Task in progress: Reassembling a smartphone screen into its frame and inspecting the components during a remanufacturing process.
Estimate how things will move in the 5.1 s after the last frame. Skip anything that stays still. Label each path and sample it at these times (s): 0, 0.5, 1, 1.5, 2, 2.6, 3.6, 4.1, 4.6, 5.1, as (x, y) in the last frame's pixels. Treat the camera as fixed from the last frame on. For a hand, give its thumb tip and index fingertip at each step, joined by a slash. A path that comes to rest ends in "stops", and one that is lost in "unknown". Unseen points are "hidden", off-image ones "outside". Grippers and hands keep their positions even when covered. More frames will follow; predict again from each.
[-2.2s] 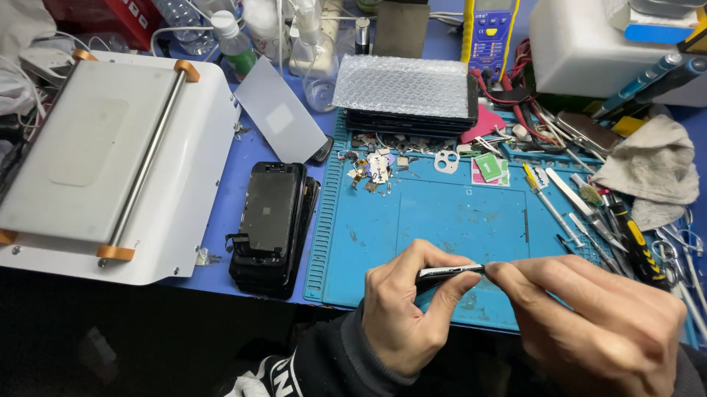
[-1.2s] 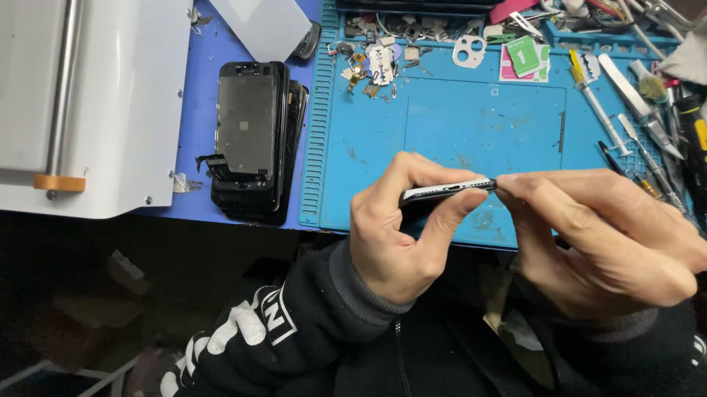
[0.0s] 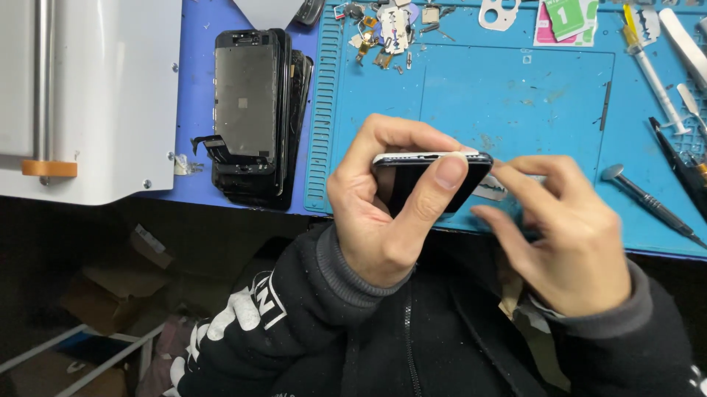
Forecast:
black and silver smartphone: (425, 176) (429, 180) (419, 187) (415, 191) (440, 180) (435, 193) (450, 196) (444, 207) (444, 209) (440, 198)
left hand: (453, 164)/(443, 159) (464, 172)/(444, 153) (467, 179)/(440, 170) (467, 183)/(437, 178) (443, 159)/(449, 163) (477, 183)/(454, 177) (463, 187)/(452, 174) (493, 210)/(454, 199) (489, 207)/(450, 204) (483, 200)/(449, 193)
right hand: (488, 206)/(494, 166) (496, 178)/(497, 153) (484, 180)/(489, 167) (484, 178)/(491, 179) (494, 168)/(502, 151) (500, 187)/(502, 182) (531, 180)/(516, 170) (527, 201)/(506, 191) (521, 199)/(506, 191) (522, 188)/(505, 179)

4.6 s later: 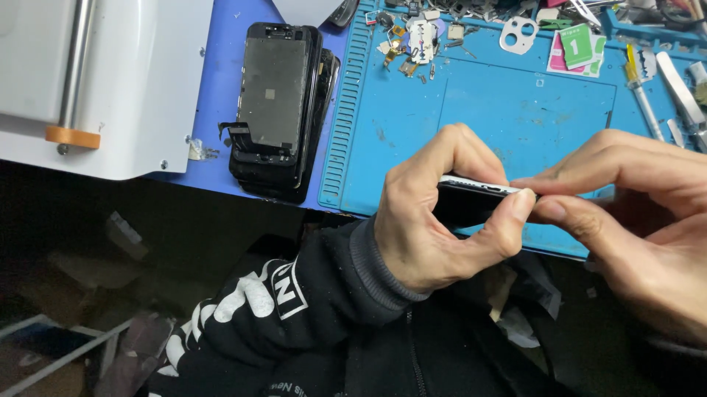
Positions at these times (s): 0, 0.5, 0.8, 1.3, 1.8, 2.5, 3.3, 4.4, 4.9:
black and silver smartphone: (473, 200) (469, 189) (471, 192) (474, 200) (477, 195) (490, 231) (478, 210) (505, 167) (520, 168)
left hand: (525, 197)/(484, 192) (519, 189)/(483, 182) (503, 194)/(480, 183) (521, 201)/(486, 195) (521, 201)/(489, 189) (479, 231)/(461, 201) (453, 208)/(453, 193) (469, 166)/(477, 142) (516, 193)/(507, 153)
right hand: (545, 195)/(532, 186) (546, 185)/(530, 175) (548, 193)/(521, 172) (540, 204)/(531, 195) (542, 201)/(534, 190) (524, 227)/(524, 220) (525, 210)/(529, 213) (578, 160)/(559, 157) (556, 140)/(536, 132)

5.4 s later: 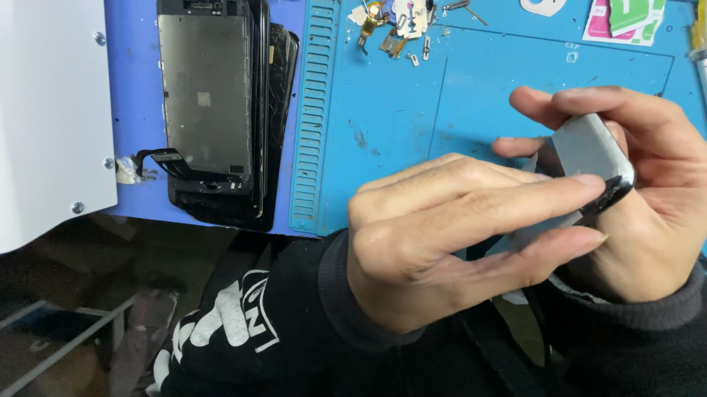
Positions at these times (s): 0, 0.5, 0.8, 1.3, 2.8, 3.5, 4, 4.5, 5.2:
black and silver smartphone: (574, 171) (574, 178) (571, 175) (500, 214) (676, 269) (672, 275) (622, 319) (632, 312) (634, 315)
left hand: (572, 245)/(565, 197) (580, 260)/(573, 217) (576, 260)/(583, 206) (522, 225)/(504, 140) (554, 277)/(544, 260) (578, 310)/(570, 285) (604, 358)/(644, 364) (621, 366)/(663, 374) (635, 358)/(675, 370)
right hand: (594, 129)/(577, 115) (546, 161)/(566, 114) (553, 148)/(568, 104) (486, 278)/(513, 159) (627, 284)/(612, 230) (636, 287)/(627, 238) (552, 288)/(586, 238) (532, 291)/(560, 212) (522, 290)/(552, 214)

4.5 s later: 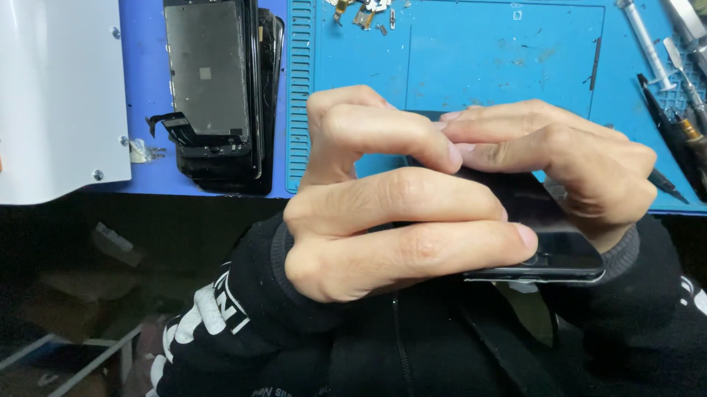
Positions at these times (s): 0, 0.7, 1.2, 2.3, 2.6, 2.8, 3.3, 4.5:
black and silver smartphone: (519, 210) (521, 211) (519, 208) (522, 210) (520, 203) (515, 200) (505, 191) (535, 184)
left hand: (509, 245)/(525, 234) (516, 235)/(527, 225) (511, 219)/(527, 217) (536, 295)/(488, 234) (530, 290)/(502, 242) (532, 294)/(501, 239) (511, 282)/(492, 260) (433, 145)/(435, 75)
right hand: (456, 215)/(474, 153) (450, 218)/(469, 157) (445, 222)/(469, 164) (478, 245)/(488, 148) (467, 246)/(481, 157) (469, 248)/(479, 152) (483, 233)/(481, 143) (500, 159)/(520, 136)

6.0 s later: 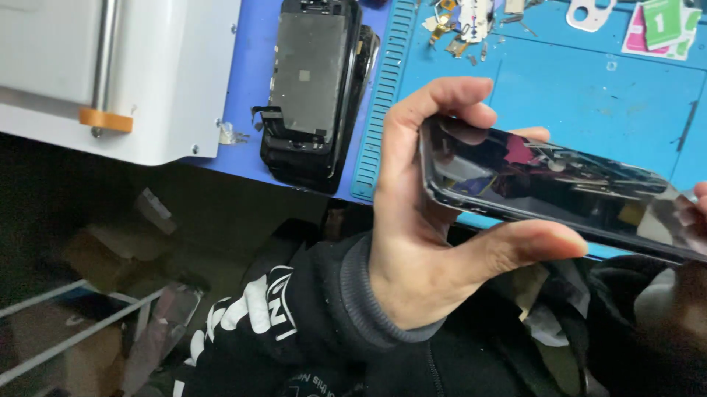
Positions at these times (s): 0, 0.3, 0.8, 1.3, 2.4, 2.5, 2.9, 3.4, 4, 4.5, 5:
black and silver smartphone: (558, 187) (563, 191) (596, 198) (596, 185) (517, 188) (514, 188) (501, 201) (492, 191) (489, 195) (490, 200) (489, 215)
left hand: (560, 261)/(467, 120) (522, 256)/(435, 123) (435, 178)/(353, 81) (513, 253)/(381, 111) (506, 176)/(497, 169) (511, 178)/(497, 169) (542, 191)/(536, 158) (566, 189)/(547, 170) (566, 201)/(547, 183) (559, 206)/(557, 185) (574, 222)/(565, 195)

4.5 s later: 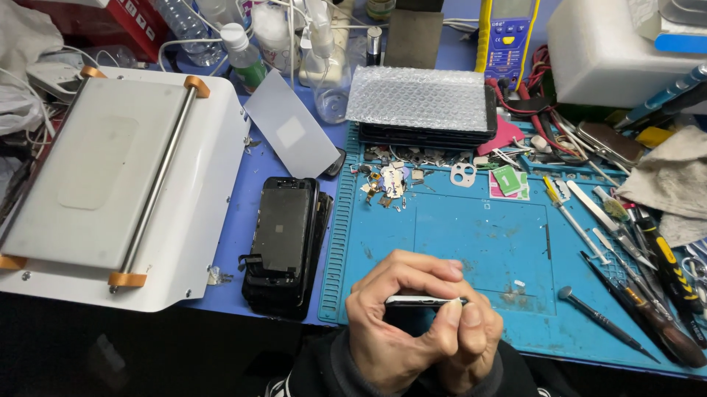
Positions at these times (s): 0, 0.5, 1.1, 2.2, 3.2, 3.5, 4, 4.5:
black and silver smartphone: (420, 305) (425, 317) (421, 304) (401, 281) (412, 286) (413, 289) (416, 289) (408, 281)
left hand: (454, 304)/(448, 290) (463, 314)/(453, 296) (455, 308)/(453, 291) (438, 277)/(429, 276) (429, 269)/(423, 277) (433, 274)/(426, 282) (420, 277)/(417, 282) (417, 267)/(416, 274)
right hand: (470, 303)/(429, 278) (472, 312)/(438, 287) (473, 305)/(429, 280) (456, 288)/(413, 262) (465, 298)/(431, 275) (465, 294)/(429, 273) (470, 294)/(442, 263) (457, 288)/(427, 269)

